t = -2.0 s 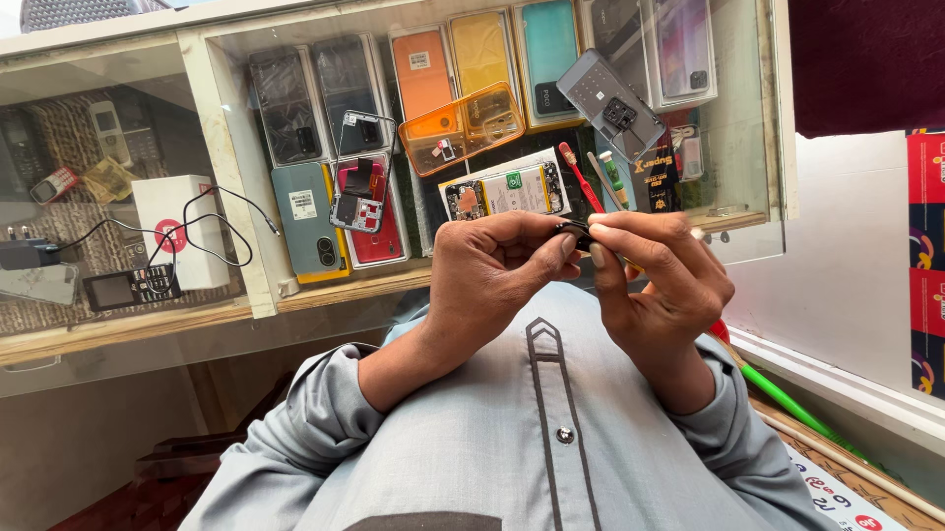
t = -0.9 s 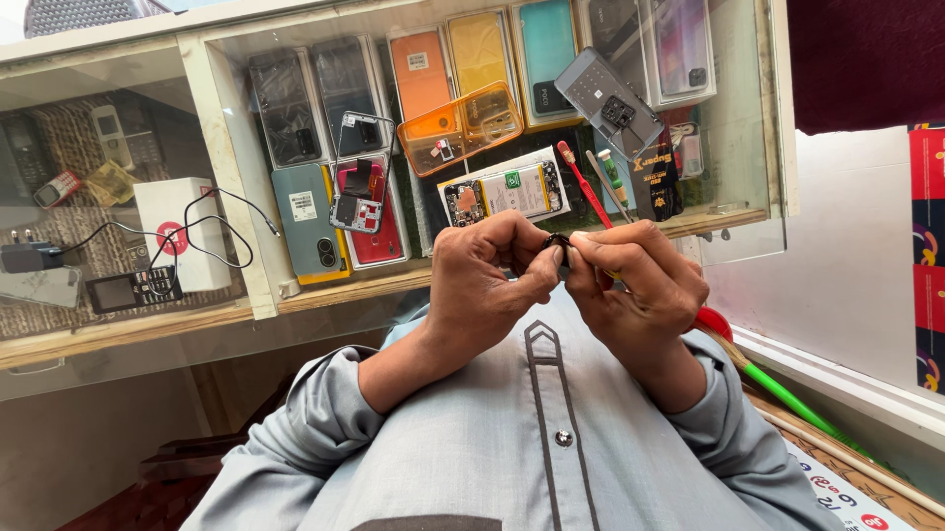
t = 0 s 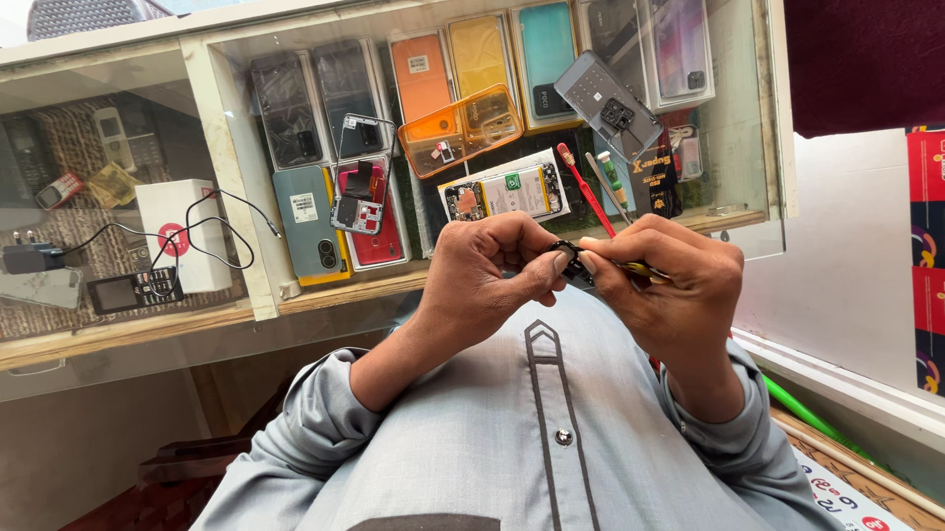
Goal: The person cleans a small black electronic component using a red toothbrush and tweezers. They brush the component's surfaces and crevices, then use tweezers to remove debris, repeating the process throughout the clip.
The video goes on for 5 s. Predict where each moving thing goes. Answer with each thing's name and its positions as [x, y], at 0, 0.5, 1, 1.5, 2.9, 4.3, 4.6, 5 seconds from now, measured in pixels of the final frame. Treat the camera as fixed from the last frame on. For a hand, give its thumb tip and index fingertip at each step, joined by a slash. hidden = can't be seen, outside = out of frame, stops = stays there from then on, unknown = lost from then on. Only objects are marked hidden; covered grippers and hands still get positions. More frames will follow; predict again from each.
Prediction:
small black electronic component: [573, 264] [567, 245] [572, 225] [580, 214] [565, 212] [575, 227] stops
yellow-handled blade tool: [635, 268] hidden hidden hidden [640, 272] [632, 285] [626, 293] [622, 295]
left hand: [563, 257]/[558, 262] [553, 238]/[551, 239] [550, 236]/[553, 229] [569, 254]/[568, 244] [562, 242]/[564, 232] [575, 257]/[569, 242] [578, 257]/[568, 242] [570, 259]/[563, 242]
right hand: [586, 253]/[591, 240] [597, 243]/[611, 243] [599, 258]/[604, 246] [593, 244]/[593, 238] [603, 243]/[612, 236] [598, 248]/[612, 247] [595, 248]/[612, 250] [587, 245]/[603, 250]

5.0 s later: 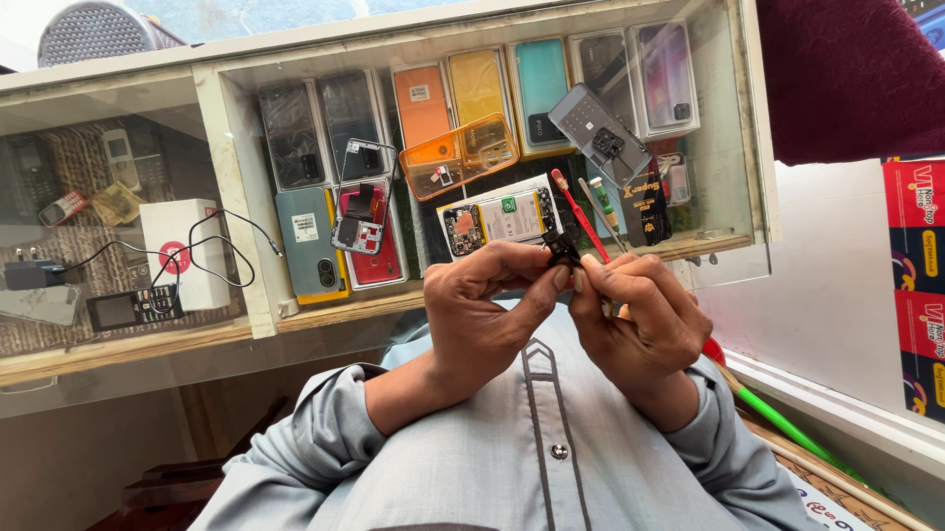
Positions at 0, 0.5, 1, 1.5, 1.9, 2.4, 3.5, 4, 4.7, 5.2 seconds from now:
yellow-handled blade tool: [610, 307] [601, 303] [620, 292] [607, 295] [609, 296] [609, 302] hidden [610, 307] [628, 291] hidden

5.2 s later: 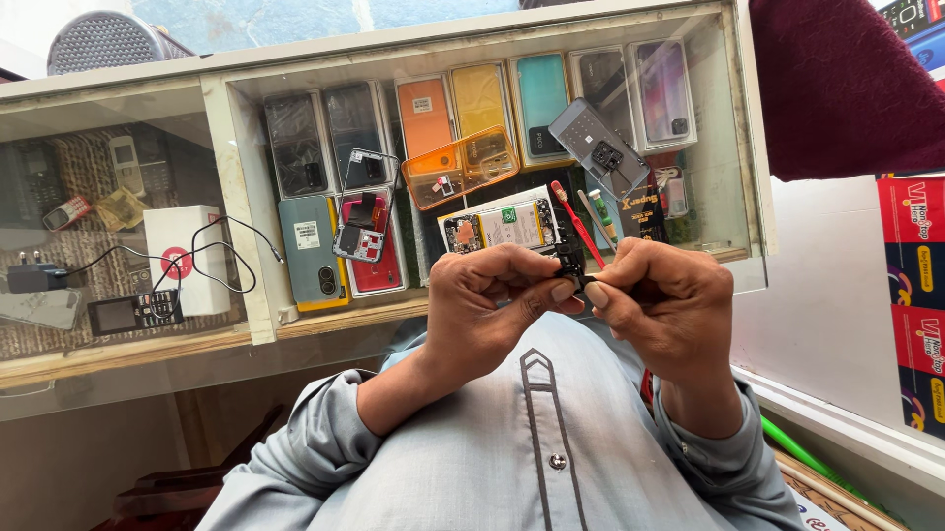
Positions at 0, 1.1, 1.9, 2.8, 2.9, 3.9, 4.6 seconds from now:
small black electronic component: [570, 257] [576, 257] [560, 237] [562, 245] [561, 245] [557, 232] [557, 235]
left hand: [561, 291]/[562, 275] [560, 279]/[568, 264] [544, 260]/[554, 240] [556, 268]/[554, 248] [552, 267]/[554, 247] stops
right hand: [587, 284]/[601, 291] [593, 285]/[601, 286] [588, 267]/[603, 265] [576, 257]/[592, 261] [576, 261]/[587, 262] [580, 254]/[590, 261] [585, 258]/[592, 264]

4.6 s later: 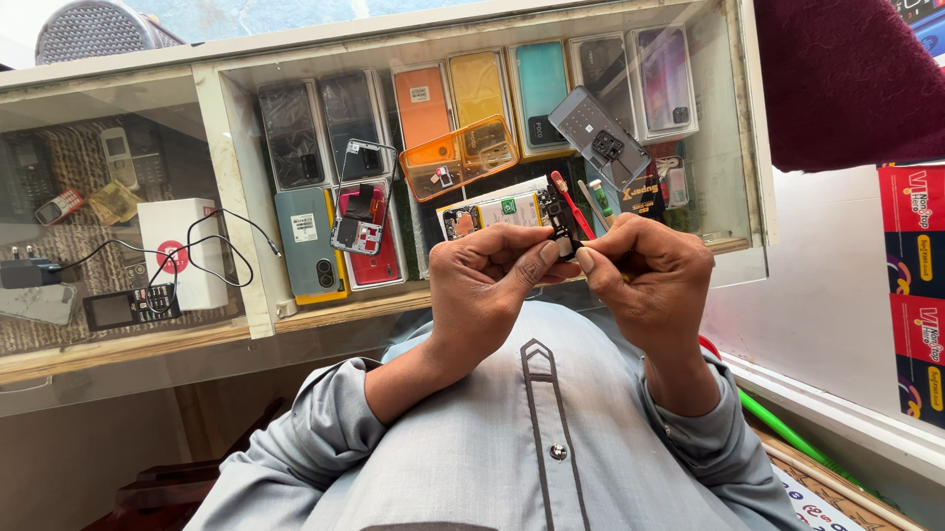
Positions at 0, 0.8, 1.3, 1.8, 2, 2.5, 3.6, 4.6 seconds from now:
yellow-handled blade tool: [622, 276] [626, 279] [621, 288] [612, 287] [605, 286] hidden [612, 282] [610, 291]
right hand: [586, 248]/[594, 255] [585, 256]/[594, 264] [585, 251]/[598, 257] [583, 248]/[594, 252] [575, 244]/[593, 253] [578, 243]/[588, 255] [582, 252]/[591, 254] [567, 257]/[587, 253]

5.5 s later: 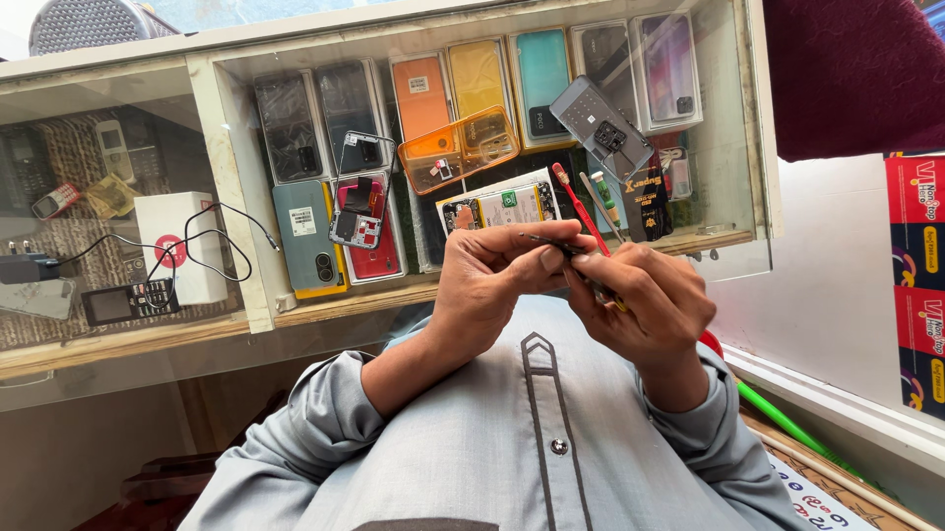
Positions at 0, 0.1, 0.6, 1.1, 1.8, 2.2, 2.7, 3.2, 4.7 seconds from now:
small black electronic component: [558, 245] [558, 251] [555, 273] [559, 275] [560, 236] [560, 229] [553, 242] stops
yellow-handled blade tool: [611, 301] [611, 305] [611, 321] [609, 322] hidden hidden [619, 302] hidden hidden
left hand: [548, 250]/[573, 231] [551, 256]/[577, 235] [555, 275]/[583, 254] [566, 287]/[591, 261] [545, 243]/[576, 245] [543, 238]/[566, 241] [548, 241]/[561, 256] [553, 245]/[549, 272] [552, 246]/[554, 240]
right hand: [562, 261]/[587, 256] [565, 265]/[592, 264] [573, 290]/[604, 293] [572, 281]/[602, 286] [566, 260]/[587, 261] [560, 259]/[579, 260] [564, 263]/[587, 260] [567, 269]/[581, 273] [564, 279]/[566, 279]

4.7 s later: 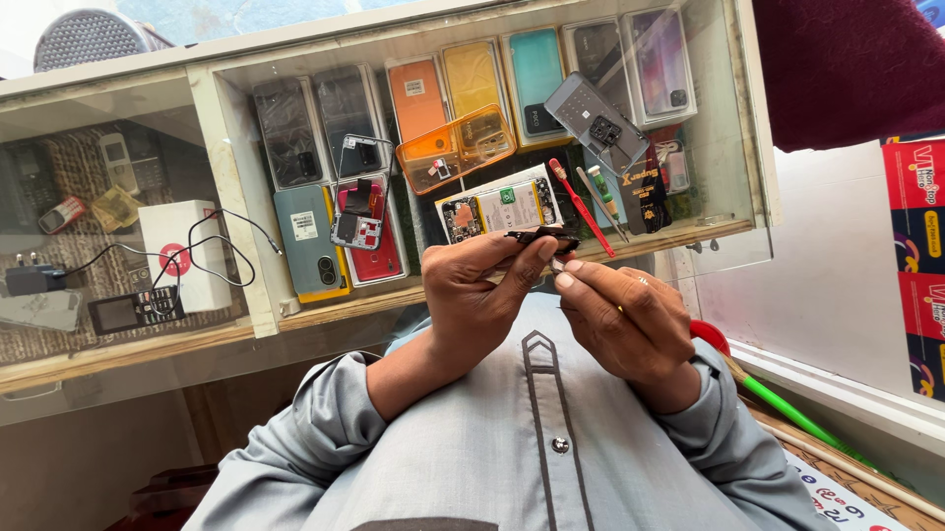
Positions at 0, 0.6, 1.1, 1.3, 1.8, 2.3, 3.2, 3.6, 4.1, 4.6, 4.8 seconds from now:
small black electronic component: [545, 239] [539, 236] [524, 218] [533, 224] [535, 244] [562, 282] [631, 300] [634, 329] [594, 346] [608, 332] [637, 356]
red toothbrush: [580, 205] [580, 205] [580, 205] [580, 205] [580, 205] [580, 205] [580, 205] [580, 205] [579, 189] [702, 352] [645, 377]
yellow-handled blade tool: hidden hidden hidden hidden [673, 259] [689, 241] [750, 227] [761, 245] stops
tiny silver piece: [558, 264] [554, 267] [578, 274] [600, 268] [650, 228] [663, 229] [683, 232] stops
left hand: [548, 246]/[550, 240] [542, 242]/[543, 244] [507, 211]/[537, 229] [512, 210]/[542, 229] [517, 230]/[538, 246] [558, 270]/[562, 284] [631, 294]/[631, 293] [623, 324]/[630, 319] [580, 344]/[591, 338] [605, 322]/[608, 330] [632, 347]/[625, 354]
right hand: [561, 278]/[562, 277] [562, 281]/[561, 282] [585, 279]/[589, 284] [600, 274]/[614, 279] [654, 237]/[661, 232] [675, 235]/[683, 225] [721, 214]/[737, 198] [590, 230]/[596, 213] [583, 205]/[592, 206] [708, 356]/[679, 355] [666, 387]/[664, 396]

